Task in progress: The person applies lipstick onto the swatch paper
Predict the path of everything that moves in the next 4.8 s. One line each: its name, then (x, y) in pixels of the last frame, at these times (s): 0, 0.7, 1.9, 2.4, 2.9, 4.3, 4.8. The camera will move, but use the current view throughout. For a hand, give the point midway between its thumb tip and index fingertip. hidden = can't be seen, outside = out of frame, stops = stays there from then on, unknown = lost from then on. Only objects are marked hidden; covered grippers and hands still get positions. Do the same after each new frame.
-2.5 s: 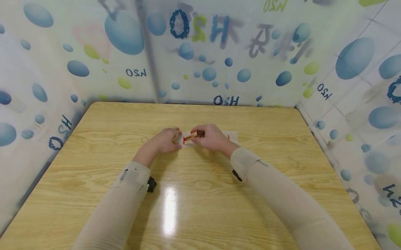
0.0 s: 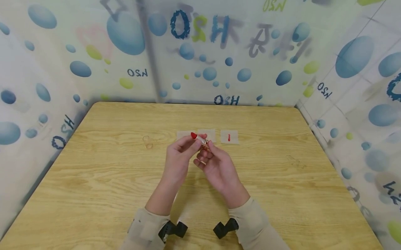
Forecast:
red lipstick in metallic tube: (202, 140) (202, 142) (206, 145) (205, 144) (203, 146) (215, 136) (213, 137)
left hand: (199, 139) (198, 141) (201, 141) (201, 142) (195, 144) (144, 135) (145, 137)
right hand: (202, 143) (202, 145) (204, 150) (203, 148) (199, 147) (213, 138) (211, 140)

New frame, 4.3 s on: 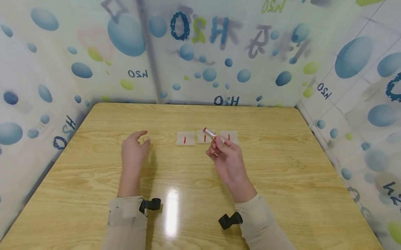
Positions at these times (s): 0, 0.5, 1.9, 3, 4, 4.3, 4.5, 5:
red lipstick in metallic tube: (214, 136) (212, 138) (206, 140) (201, 143) (192, 148) stops
clear plastic lipstick cap: (146, 140) (146, 141) (183, 132) (192, 138) stops
left hand: (144, 135) (145, 138) (175, 131) (186, 137) (186, 133) stops
right hand: (212, 139) (210, 141) (204, 142) (198, 146) (187, 149) (186, 151) (186, 152) (188, 147)

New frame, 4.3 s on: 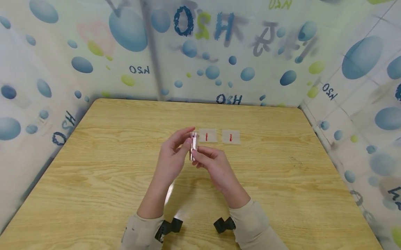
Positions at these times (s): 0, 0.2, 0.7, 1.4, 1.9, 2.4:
red lipstick in metallic tube: (194, 149) (194, 149) (195, 148) (222, 136) (247, 131) (256, 136)
clear plastic lipstick cap: (195, 140) (195, 140) (196, 139) (225, 129) (250, 125) (258, 131)
left hand: (190, 134) (190, 134) (191, 133) (214, 138) (241, 133) (249, 140)
right hand: (188, 151) (188, 151) (191, 147) (217, 135) (241, 131) (251, 136)

